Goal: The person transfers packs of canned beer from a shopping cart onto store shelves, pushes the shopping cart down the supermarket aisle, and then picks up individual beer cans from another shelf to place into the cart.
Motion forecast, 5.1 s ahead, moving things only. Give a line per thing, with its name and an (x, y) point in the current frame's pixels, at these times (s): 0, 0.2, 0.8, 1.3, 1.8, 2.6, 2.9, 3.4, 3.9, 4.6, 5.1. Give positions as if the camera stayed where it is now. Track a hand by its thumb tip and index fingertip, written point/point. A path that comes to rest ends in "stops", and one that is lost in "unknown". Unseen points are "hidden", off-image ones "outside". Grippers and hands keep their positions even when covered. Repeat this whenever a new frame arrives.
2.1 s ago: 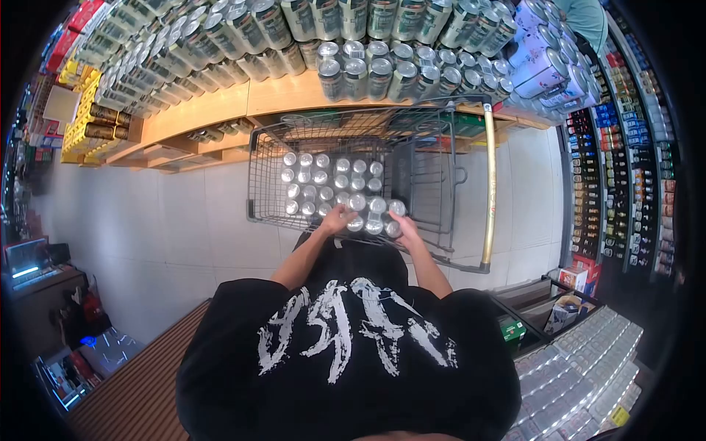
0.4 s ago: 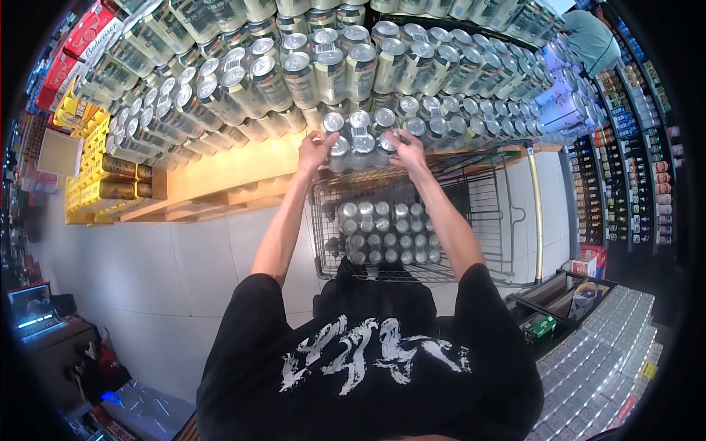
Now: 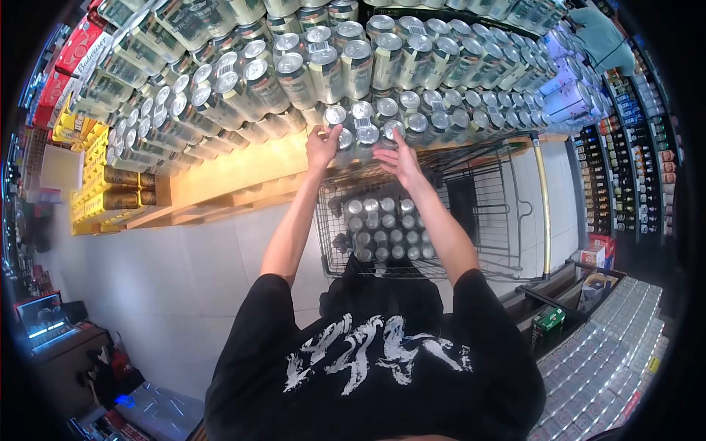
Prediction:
wire shopping cart with yellow handle: (428, 214) (428, 214) (432, 207) (425, 207) (426, 230) (401, 249) (386, 255) (357, 251) (345, 243) (337, 248) (349, 239)
six-pack of green beer cans: (411, 245) (411, 245) (411, 245) (411, 245) (411, 245) (411, 245) (411, 245) (411, 245) (411, 245) (411, 245) (343, 262)
left hand: (339, 128)/(330, 136) (338, 129)/(328, 136) (346, 276)/(346, 268) (375, 286)/(366, 274) (377, 301)/(365, 296) (349, 320)/(332, 307) (330, 324)/(319, 313) (298, 315)/(291, 307) (286, 302)/(277, 293) (291, 286)/(291, 279) (325, 270)/(316, 262)
right hand: (396, 130)/(389, 140) (398, 127)/(390, 139) (541, 215)/(556, 211) (537, 234)/(539, 237) (539, 262)/(541, 270) (511, 275)/(514, 282) (498, 281)/(497, 285) (469, 282)/(469, 289) (452, 267)/(456, 274) (456, 270)/(462, 273) (357, 269)/(361, 261)

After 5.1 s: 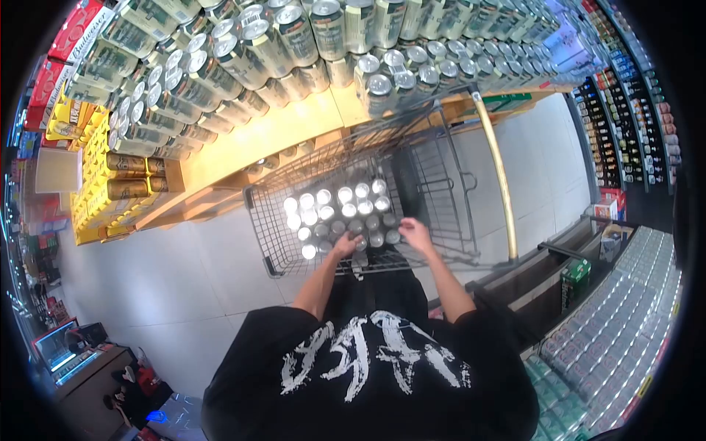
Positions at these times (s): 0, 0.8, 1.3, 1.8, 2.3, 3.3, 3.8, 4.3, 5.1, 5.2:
six-pack of green beer cans: (375, 230) (374, 232) (375, 233) (375, 231) (382, 233) (316, 217) (299, 140) (311, 111) (317, 94) (315, 99)
left hand: (364, 236)/(350, 230) (361, 241)/(342, 229) (369, 226)/(346, 234) (356, 217)/(346, 232) (352, 230)/(356, 236) (255, 301)/(264, 248) (266, 159)/(262, 159) (278, 123)/(274, 113) (293, 112)/(279, 101) (287, 120)/(271, 109)
right hand: (399, 228)/(402, 220) (385, 207)/(393, 220) (391, 208)/(393, 220) (386, 207)/(397, 226) (403, 228)/(405, 228) (373, 303)/(396, 216) (324, 126)/(334, 138) (334, 93)/(342, 99) (341, 93)/(350, 103) (350, 101)/(356, 115)

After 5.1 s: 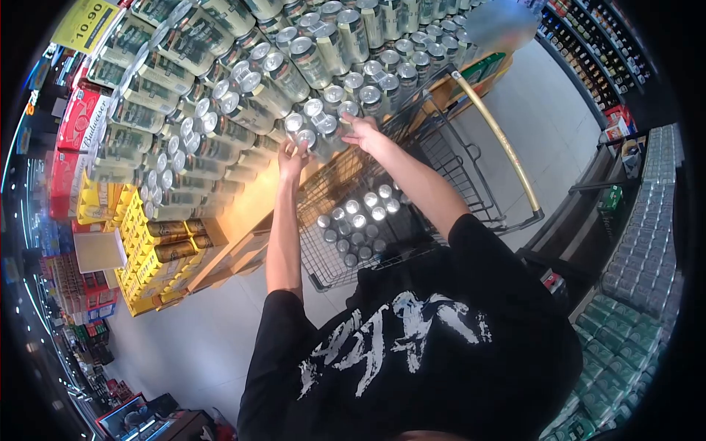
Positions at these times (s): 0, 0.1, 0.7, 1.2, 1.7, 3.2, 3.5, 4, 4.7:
wire shopping cart with yellow handle: (408, 187) (408, 187) (404, 200) (405, 219) (402, 253) (325, 283) (316, 283) (307, 275) (310, 261)
left hand: (305, 143)/(290, 138) (303, 151)/(285, 146) (357, 283)/(353, 278) (357, 292)/(354, 291) (363, 319)/(350, 314) (314, 335)/(314, 327) (309, 334)/(309, 329) (299, 325)/(300, 321) (296, 317)/(294, 311)
right hand: (341, 113)/(351, 119) (350, 117)/(360, 127) (491, 173)/(518, 161) (508, 186)/(513, 192) (502, 225)/(506, 231) (440, 246)/(456, 247) (434, 248)/(453, 245) (430, 235)/(448, 238) (363, 260)/(363, 250)

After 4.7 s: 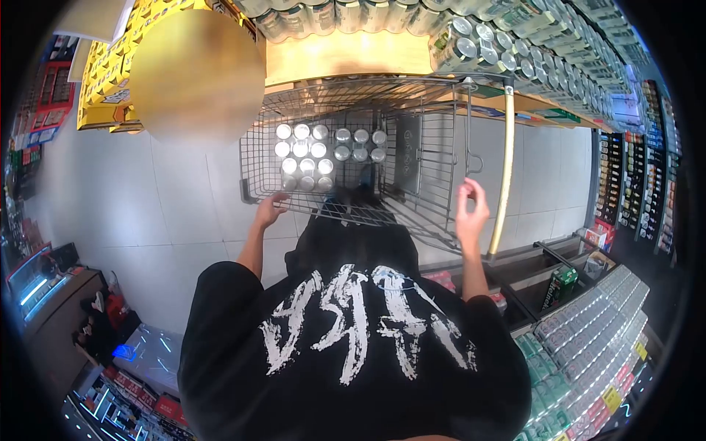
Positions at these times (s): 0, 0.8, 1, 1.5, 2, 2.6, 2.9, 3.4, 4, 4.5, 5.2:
wire shopping cart with yellow handle: (373, 152) (383, 140) stops
six-pack of green beer cans: (361, 144) (354, 166) (353, 169) (361, 165) (372, 171) (383, 214) (387, 150) (367, 78) (374, 66) (389, 63) (393, 36)
left hand: (287, 205)/(288, 196) (337, 122)/(332, 134) (343, 118)/(339, 134) (344, 138)/(350, 140) (316, 208)/(312, 168) (273, 274)/(271, 192) (290, 220)/(284, 152) (335, 70)/(341, 67) (361, 26)/(376, 48) (384, 38)/(368, 38) (393, 35)/(369, 22)
right hand: (461, 189)/(467, 179) (384, 127)/(381, 144) (381, 124)/(377, 141) (386, 143)/(379, 146) (396, 223)/(414, 179) (377, 296)/(424, 219) (390, 271)/(433, 191) (420, 85)/(416, 78) (427, 45)/(412, 51) (442, 30)/(419, 40) (439, 34)/(435, 43)

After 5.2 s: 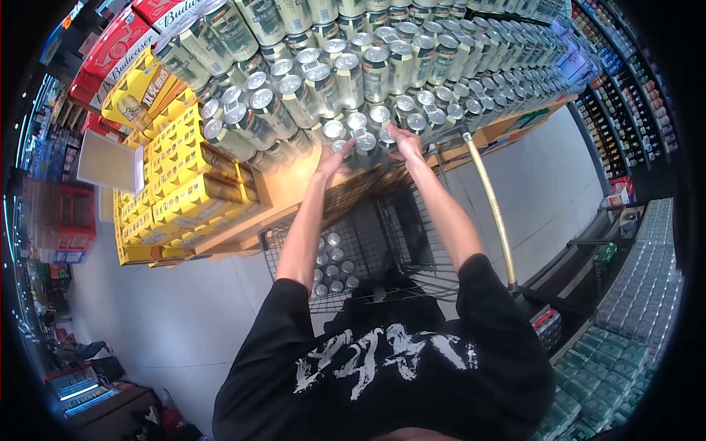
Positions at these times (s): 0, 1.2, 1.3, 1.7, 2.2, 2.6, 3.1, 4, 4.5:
wire shopping cart with yellow handle: (384, 240) (379, 264) (377, 269) (375, 278) (379, 270) (375, 270) (371, 248) stops
six-pack of green beer cans: (330, 247) (330, 247) (330, 247) (330, 247) (330, 247) (330, 247) (330, 247) (334, 243) (335, 230)
left hand: (355, 143)/(334, 136) (318, 325)/(319, 311) (312, 323)/(317, 314) (320, 322)/(322, 312) (327, 318)/(329, 310) (331, 312)/(335, 303) (314, 270)/(308, 263) (304, 231)/(320, 237) (314, 234)/(305, 231)
right hand: (389, 123)/(391, 131) (490, 216)/(496, 218) (492, 223)/(499, 225) (494, 219)/(500, 220) (502, 210)/(511, 201) (496, 222)/(510, 209) (398, 233)/(397, 232) (339, 217)/(336, 226) (356, 227)/(354, 226)

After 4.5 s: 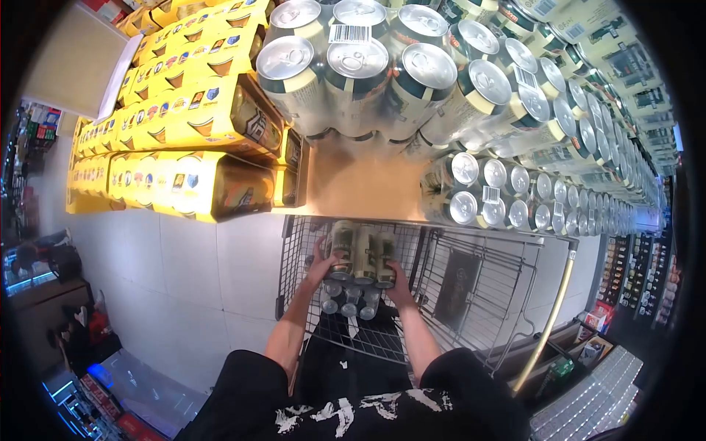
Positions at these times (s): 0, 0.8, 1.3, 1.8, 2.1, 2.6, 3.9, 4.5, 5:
six-pack of green beer cans: (362, 254) outside (371, 392) (361, 262) (361, 251) (364, 212) (363, 177) stops
left hand: (339, 255)/(325, 238) outside (317, 372)/(302, 306) (308, 226)/(336, 220) (304, 218)/(342, 212) (334, 220)/(325, 202) (314, 295)/(311, 290) (324, 281)/(317, 288) (331, 267)/(344, 280)
right hand: (390, 265)/(386, 260) outside/(486, 422) (431, 373)/(446, 314) (407, 262)/(415, 224) (408, 222)/(396, 211) (421, 200)/(415, 194) (398, 291)/(395, 294) (383, 289)/(373, 295) (380, 275)/(362, 282)

